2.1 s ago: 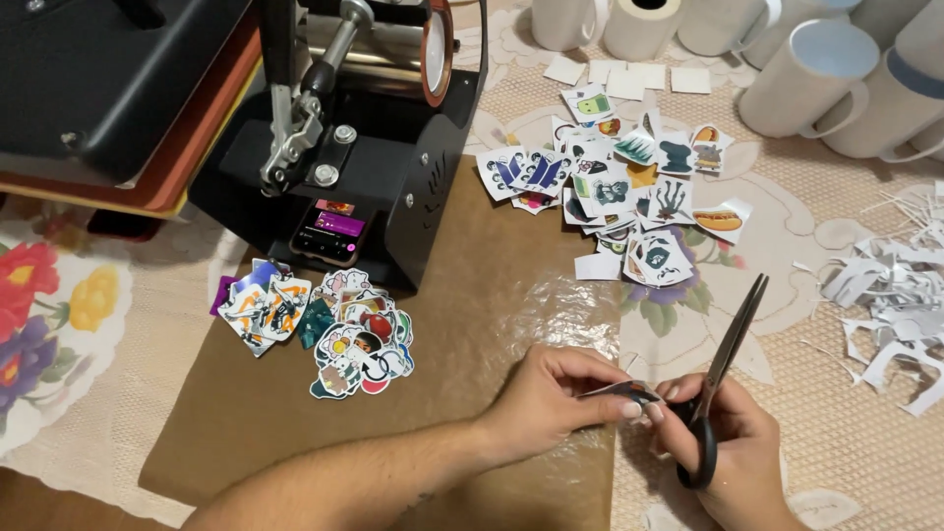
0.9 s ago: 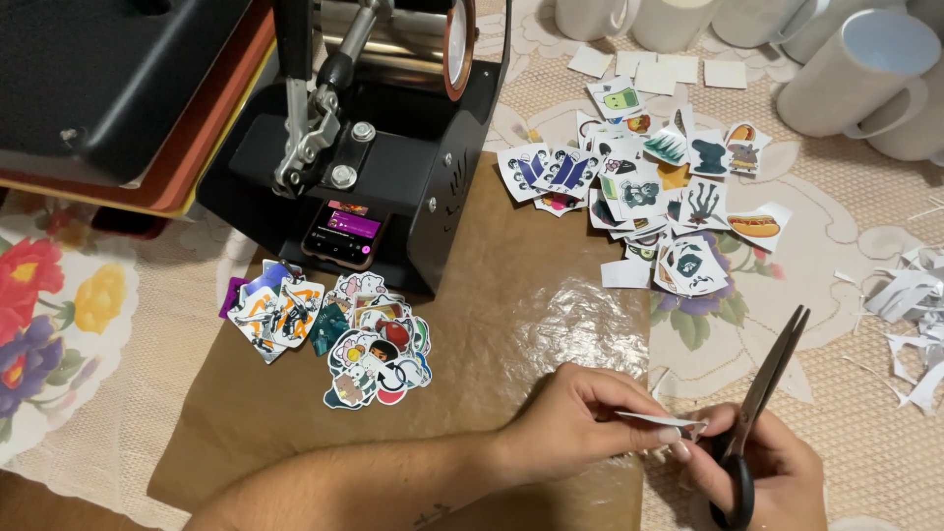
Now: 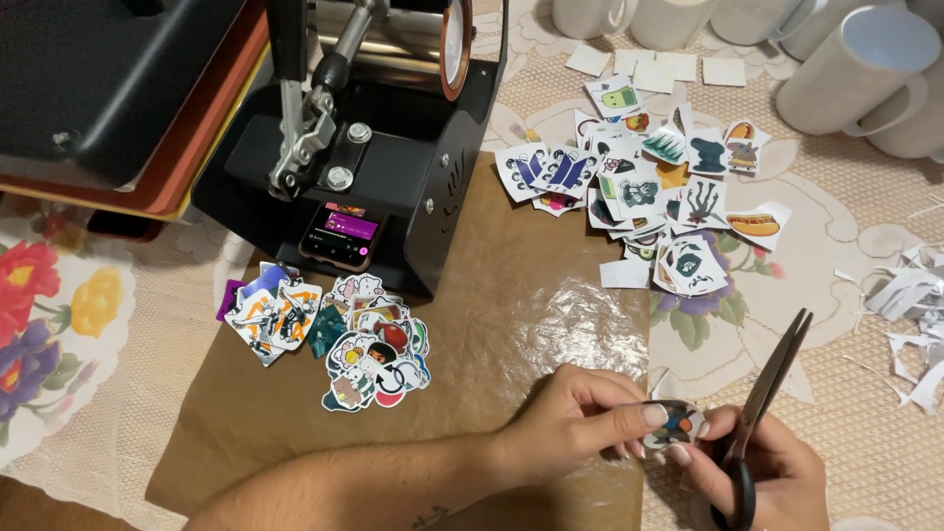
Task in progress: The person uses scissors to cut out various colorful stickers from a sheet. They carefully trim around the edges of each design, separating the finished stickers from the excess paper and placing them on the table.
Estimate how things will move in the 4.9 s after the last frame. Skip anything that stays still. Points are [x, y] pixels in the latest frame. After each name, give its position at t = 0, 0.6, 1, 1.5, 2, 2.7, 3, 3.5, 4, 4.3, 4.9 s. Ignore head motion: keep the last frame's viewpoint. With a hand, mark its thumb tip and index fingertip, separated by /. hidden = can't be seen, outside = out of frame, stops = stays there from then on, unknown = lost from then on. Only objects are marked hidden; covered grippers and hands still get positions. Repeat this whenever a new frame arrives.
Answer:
black-handled scissors: [748, 422] [746, 422] [746, 419] [746, 419] [744, 421] [758, 423] [793, 392] [757, 380] [761, 392] [763, 399] [697, 438]
blue ninja sticker: [668, 422] [669, 422] [669, 422] [668, 425] [670, 423] [690, 415] [730, 386] [660, 340] [687, 381] [680, 379] [666, 355]
left hand: [661, 419]/[656, 445] [657, 411]/[645, 450] [656, 421]/[647, 450] [666, 436]/[675, 425] [668, 435]/[669, 413] [684, 427]/[686, 416] [721, 403]/[721, 385] [653, 342]/[621, 378] [653, 361]/[653, 355] [650, 358]/[648, 357] [664, 365]/[659, 373]
right hand: [674, 454]/[705, 441] [675, 454]/[705, 442] [673, 452]/[705, 442] [672, 450]/[699, 438] [673, 449]/[700, 439] [682, 440]/[713, 432] [713, 415]/[741, 408] [686, 394]/[711, 394] [697, 414]/[723, 406] [684, 416]/[709, 408] [651, 488]/[673, 481]

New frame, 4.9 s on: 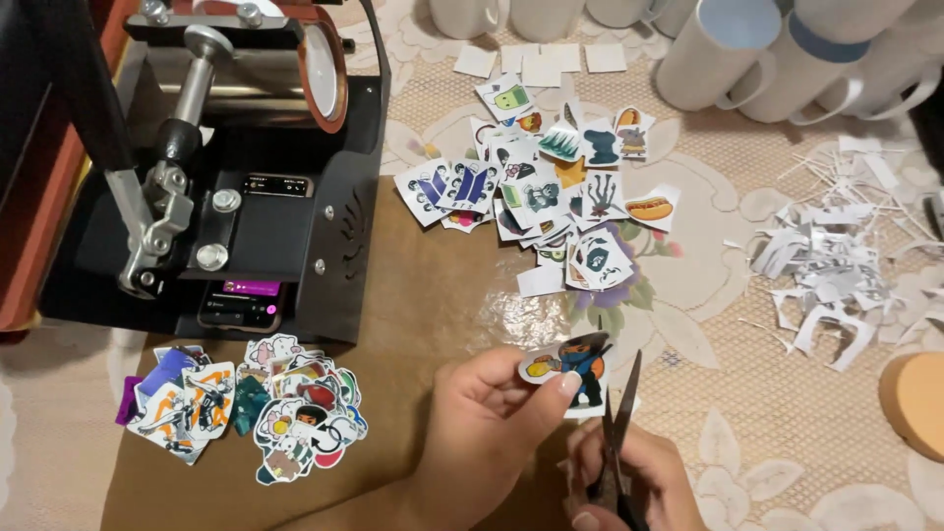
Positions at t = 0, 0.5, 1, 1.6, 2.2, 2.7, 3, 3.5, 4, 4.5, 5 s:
black-handled scissors: [612, 445] [638, 490] [653, 519] [646, 496] [645, 503] [650, 502] [653, 496] [643, 470] [647, 469] [652, 474] [647, 480]
blue ninja sticker: [572, 375] [603, 425] [610, 445] [607, 436] [617, 452] [617, 455] [615, 451] [612, 449] [615, 446] [619, 454] [618, 469]
left hand: [571, 386]/[568, 393] [606, 439]/[611, 447] [613, 460]/[608, 476] [606, 446]/[578, 471] [624, 468]/[618, 496] [623, 472]/[619, 499] [623, 473]/[627, 489] [623, 469]/[628, 488] [624, 468]/[626, 482] [625, 465]/[619, 456] [630, 450]/[623, 468]
right hand: [573, 509]/[599, 487] outside/[608, 490] outside outside outside outside/[583, 512] outside/[615, 462] [594, 523]/[605, 502] [594, 524]/outside [595, 525]/outside [589, 530]/outside

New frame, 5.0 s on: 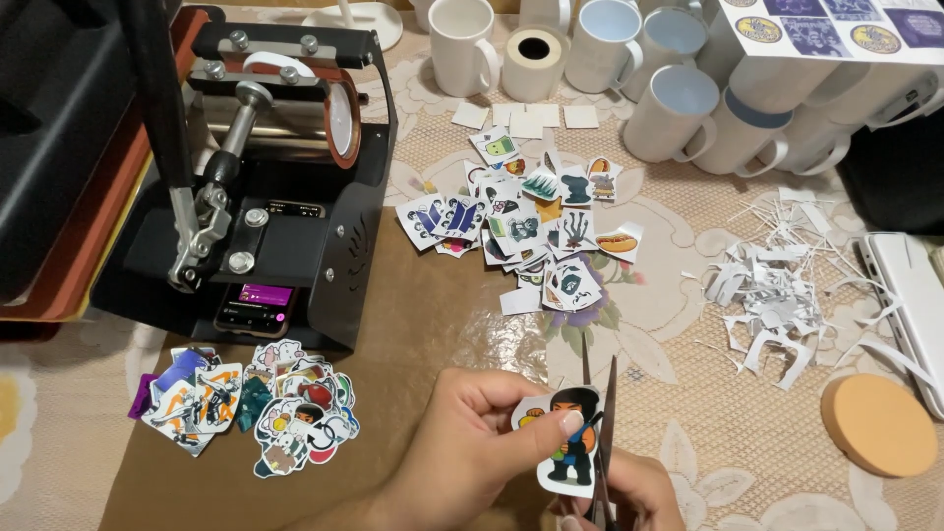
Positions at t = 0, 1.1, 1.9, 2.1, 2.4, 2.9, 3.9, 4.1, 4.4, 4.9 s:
black-handled scissors: [602, 466] [602, 468] [597, 453] [598, 451] [602, 451] [603, 453] [601, 456] [602, 457] [603, 452] [607, 448]
blue ninja sticker: [568, 438] [564, 451] [568, 449] [569, 450] [569, 447] [550, 432] [549, 442] stops
left hand: [577, 421]/[572, 439] [573, 436]/[576, 440] [571, 440]/[565, 452] [574, 439]/[563, 454] [575, 436]/[566, 451] [561, 410]/[546, 443] [567, 419]/[562, 441] [571, 424]/[577, 434] [569, 427]/[573, 438] [572, 422]/[557, 452]
right hand: [549, 508]/[587, 516] [562, 501]/[575, 439] [547, 497]/[539, 487] [551, 497]/[539, 479] [557, 490]/[570, 512] [551, 498]/[601, 521] [552, 502]/[592, 516] [551, 505]/[594, 508] [545, 493]/[591, 505] [558, 494]/[604, 510]

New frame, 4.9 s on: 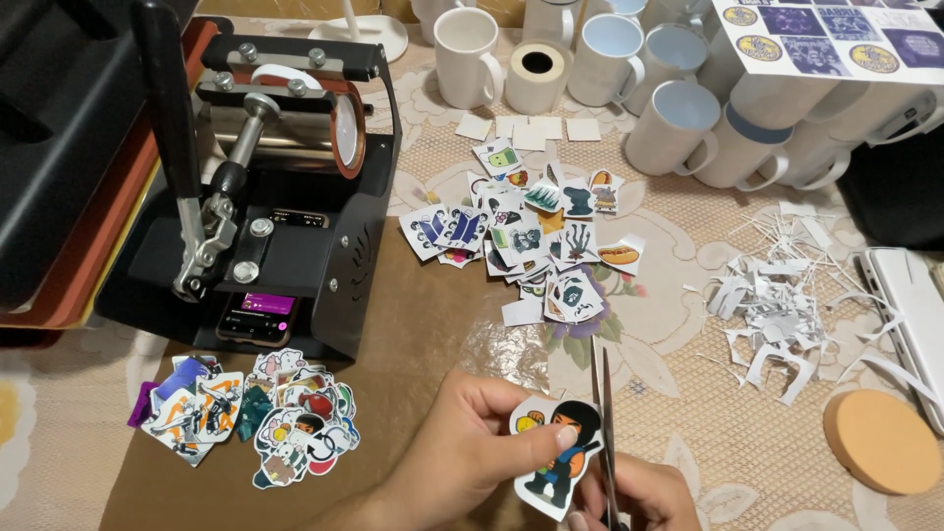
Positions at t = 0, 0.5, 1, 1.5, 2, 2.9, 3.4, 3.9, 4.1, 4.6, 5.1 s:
black-handled scissors: [609, 462] [613, 461] [618, 456] [626, 456] [641, 454] [645, 460] [662, 464] [670, 477] [649, 481] [644, 468] [643, 467]
blue ninja sticker: [558, 453] [552, 435] [560, 425] [569, 397] [584, 420] [589, 425] [608, 428] [631, 410] [623, 408] [622, 414] [617, 415]
left hand: [575, 436]/[560, 466] [572, 424]/[556, 444] [583, 490]/[577, 407] [617, 397]/[600, 418] [634, 421]/[603, 469] [636, 433]/[601, 467] [659, 443]/[630, 478] [635, 418]/[638, 414] [637, 420]/[616, 439] [639, 426]/[623, 465] [629, 424]/[601, 461]
right hand: [560, 508]/[606, 525] [567, 514]/outside [570, 507]/[612, 525] [577, 502]/[611, 524] [593, 507]/[624, 455] [601, 505]/[625, 456] [612, 512]/outside [623, 515]/[645, 516] [606, 525]/[631, 518] [598, 516]/[614, 496] [599, 512]/[620, 506]

